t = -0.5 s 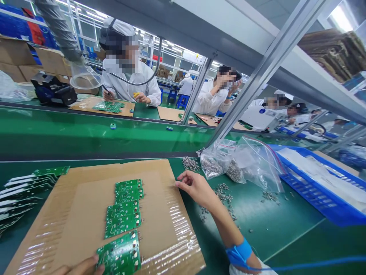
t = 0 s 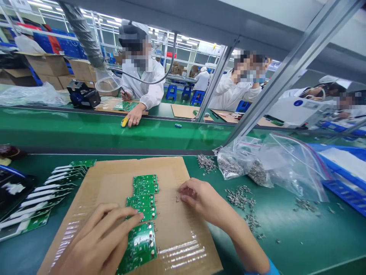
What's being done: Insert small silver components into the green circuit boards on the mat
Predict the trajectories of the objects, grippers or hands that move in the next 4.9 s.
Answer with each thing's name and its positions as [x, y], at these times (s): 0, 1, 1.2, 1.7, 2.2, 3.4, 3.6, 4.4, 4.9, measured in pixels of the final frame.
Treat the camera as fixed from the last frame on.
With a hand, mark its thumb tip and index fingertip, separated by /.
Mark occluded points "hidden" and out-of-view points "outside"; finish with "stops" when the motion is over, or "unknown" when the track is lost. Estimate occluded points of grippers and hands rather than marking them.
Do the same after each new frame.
small silver component: [178, 199] [174, 198] [174, 196] [173, 193] [174, 189] [169, 189] [170, 193] [171, 193] [172, 195]
right hand: [183, 197]/[180, 196] [175, 200]/[172, 206] [177, 198]/[176, 204] [176, 191]/[176, 199] [177, 184]/[177, 193] [170, 187]/[169, 188] [170, 189]/[171, 193] [170, 190]/[172, 193] [171, 195]/[175, 196]

